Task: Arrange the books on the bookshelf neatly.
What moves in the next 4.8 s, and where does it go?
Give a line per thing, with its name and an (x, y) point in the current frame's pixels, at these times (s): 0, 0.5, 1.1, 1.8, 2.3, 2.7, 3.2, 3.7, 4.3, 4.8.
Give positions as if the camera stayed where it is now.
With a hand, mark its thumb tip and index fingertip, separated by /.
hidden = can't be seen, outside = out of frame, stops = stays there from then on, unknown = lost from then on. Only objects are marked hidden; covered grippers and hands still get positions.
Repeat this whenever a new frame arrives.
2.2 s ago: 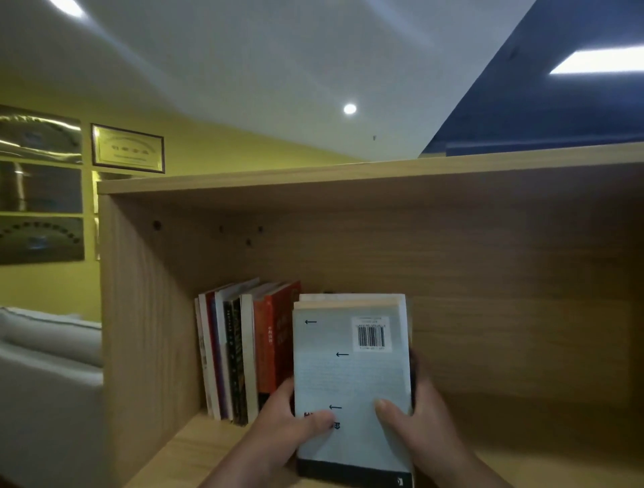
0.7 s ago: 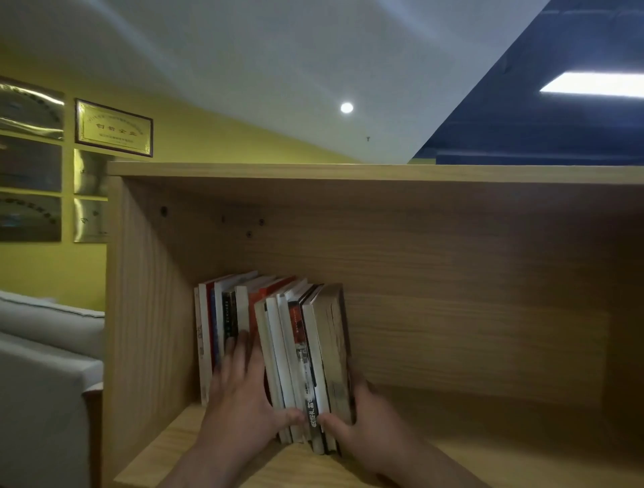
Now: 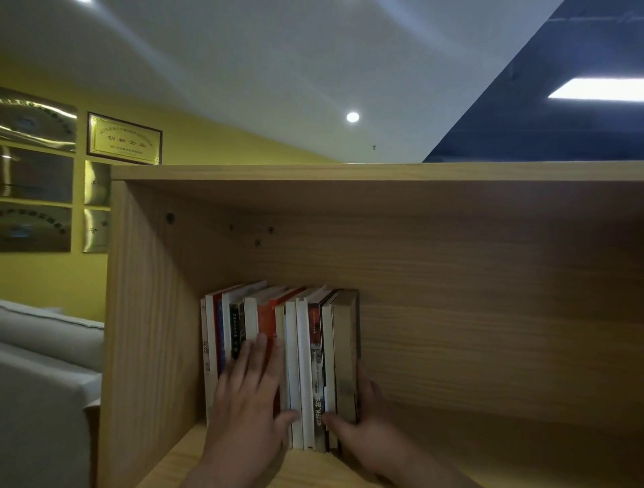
bunch of three pale books (white, cream, light blue): (295, 372) (301, 364) (299, 371) (303, 358) stops
pair of books (white-blue To Live and black): (342, 367) (346, 368) (347, 370) (379, 370) (411, 391) (391, 394) (361, 374) (343, 385) (340, 373) (342, 370)
left hand: (305, 433)/(276, 336) (302, 425)/(308, 358) (297, 412)/(315, 359) (303, 443)/(323, 382) (374, 371)/(356, 338) (369, 371)/(360, 364) (366, 376)/(337, 375) (333, 438)/(313, 352) (317, 419)/(307, 359) (316, 396)/(294, 332)
right hand: (316, 413)/(355, 348) (322, 411)/(354, 351) (322, 413)/(358, 349) (366, 386)/(391, 364) (429, 410)/(418, 374) (415, 417)/(408, 378) (381, 445)/(385, 383) (324, 470)/(354, 357) (318, 444)/(343, 357) (322, 435)/(347, 357)

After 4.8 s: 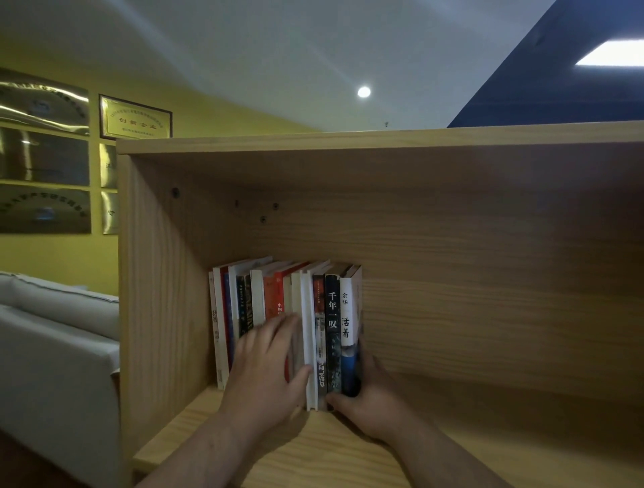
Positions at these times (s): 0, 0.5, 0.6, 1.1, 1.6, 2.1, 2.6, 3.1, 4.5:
bunch of three pale books (white, cream, light blue): (302, 337) (304, 344) (306, 345) (309, 348) (311, 346) (309, 352) (306, 339) (305, 341) (208, 376)
left hand: (317, 361)/(297, 302) (318, 291)/(300, 260) (322, 289)/(303, 261) (333, 298)/(316, 262) (331, 299)/(308, 271) (327, 303)/(300, 264) (320, 340)/(294, 312) (326, 354)/(281, 305) (220, 424)/(174, 377)
right hand: (324, 396)/(349, 327) (327, 396)/(352, 328) (325, 397)/(350, 330) (330, 400)/(349, 330) (330, 399)/(348, 330) (335, 399)/(346, 333) (327, 393)/(350, 325) (329, 393)/(345, 330) (328, 374)/(344, 324)

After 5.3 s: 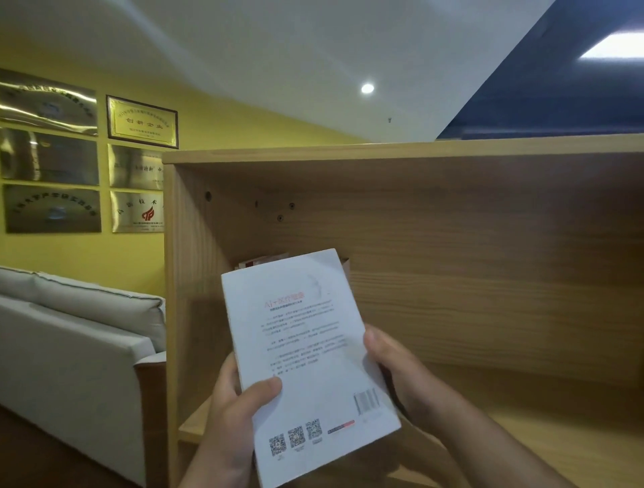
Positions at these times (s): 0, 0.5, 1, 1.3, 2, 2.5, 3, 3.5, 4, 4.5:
bunch of three pale books (white, cream, light blue): (307, 362) (454, 354) (376, 336) (349, 334) (356, 325) (375, 322) stops
white book with scales drawing: (289, 315) (289, 315) (289, 315) (289, 315) (289, 315) (293, 326) (287, 335) (277, 336) (307, 375) (444, 371)
left hand: (286, 393)/(273, 349) (336, 419)/(323, 390) (332, 417)/(321, 387) (332, 416)/(323, 389) (294, 322)/(282, 280) (294, 283)/(278, 261) (278, 279)/(268, 257) (279, 343)/(269, 319) (278, 373)/(269, 350) (374, 389)/(375, 384)
right hand: (353, 333)/(340, 336) (431, 356)/(446, 340) (346, 355)/(379, 324) (339, 367)/(367, 317) (329, 387)/(359, 321) (331, 384)/(365, 315) (329, 381)/(367, 313) (336, 389)/(367, 312) (362, 344)/(367, 328) (452, 382)/(447, 365)

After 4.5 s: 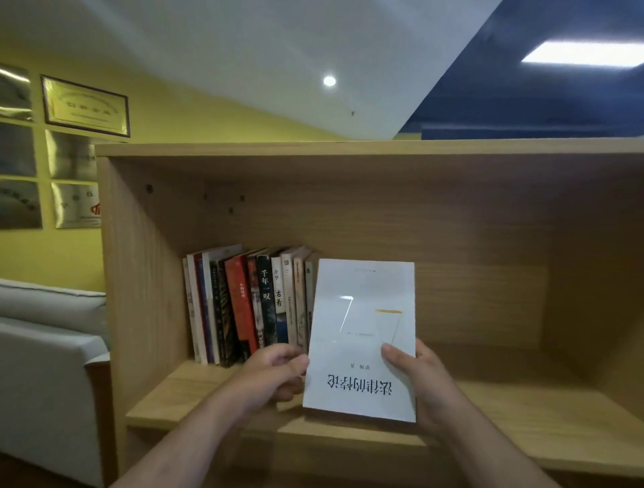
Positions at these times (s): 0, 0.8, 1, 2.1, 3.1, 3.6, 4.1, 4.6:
white book with scales drawing: (362, 339) (370, 338) (367, 336) (314, 318) stops
thin peach and white book: (208, 307) (208, 307) (208, 307) (208, 307) (208, 307) (212, 309) (203, 317) (170, 343)
left hand: (310, 361)/(313, 358) (318, 303)/(322, 301) (318, 315)/(325, 305) (271, 391)/(263, 366) (220, 310)/(203, 290) (213, 267)/(205, 258) (193, 272)/(185, 251) (148, 335)/(153, 325)
right hand: (379, 351)/(377, 337) (431, 321)/(419, 314) (412, 332)/(408, 332) (302, 334)/(324, 286) (301, 333)/(316, 294) (303, 331)/(321, 292) (302, 333)/(322, 293) (310, 330)/(320, 302)

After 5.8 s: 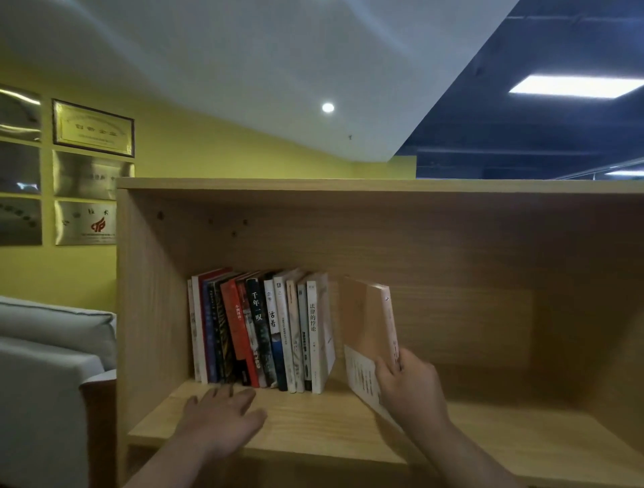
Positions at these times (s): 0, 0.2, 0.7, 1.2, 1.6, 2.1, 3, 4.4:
thin peach and white book: (369, 347) (347, 341) (312, 334) stops
bright red paperback: (200, 329) (200, 329) (200, 329) (200, 329) (212, 336) (210, 334) (257, 348) (311, 334)
left hand: (269, 400)/(255, 381) (272, 408)/(256, 383) (271, 410)/(256, 384) (223, 307)/(213, 282) (201, 291)/(198, 282) (187, 295)/(175, 281) (237, 368)/(237, 350) (266, 353)/(239, 328)
right hand: (378, 360)/(387, 378) (349, 350)/(352, 364) (309, 353)/(314, 318) (311, 351)/(322, 319) (311, 351)/(324, 320) (311, 351)/(324, 319) (321, 352)/(315, 333) (311, 355)/(317, 327)

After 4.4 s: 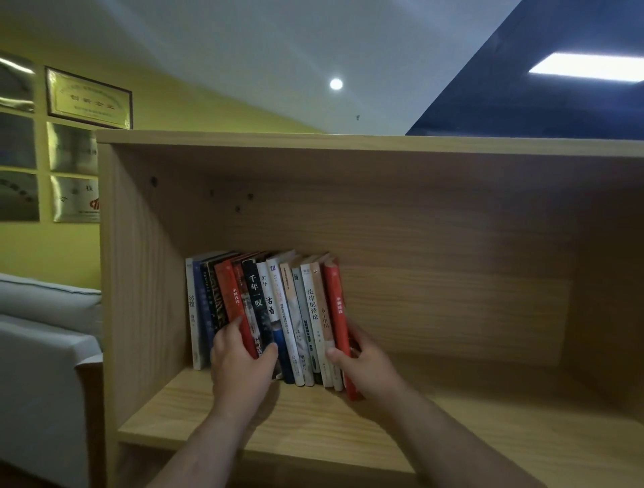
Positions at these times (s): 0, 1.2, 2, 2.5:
thin peach and white book: (327, 324) (314, 321) stops
bright red paperback: (340, 327) (325, 321) stops
left hand: (275, 343)/(244, 314) (259, 324)/(216, 290) (284, 352)/(215, 297) (262, 356)/(230, 305)
right hand: (326, 346)/(332, 315) (309, 343)/(320, 309) (304, 363)/(323, 306) (304, 363)/(320, 307)

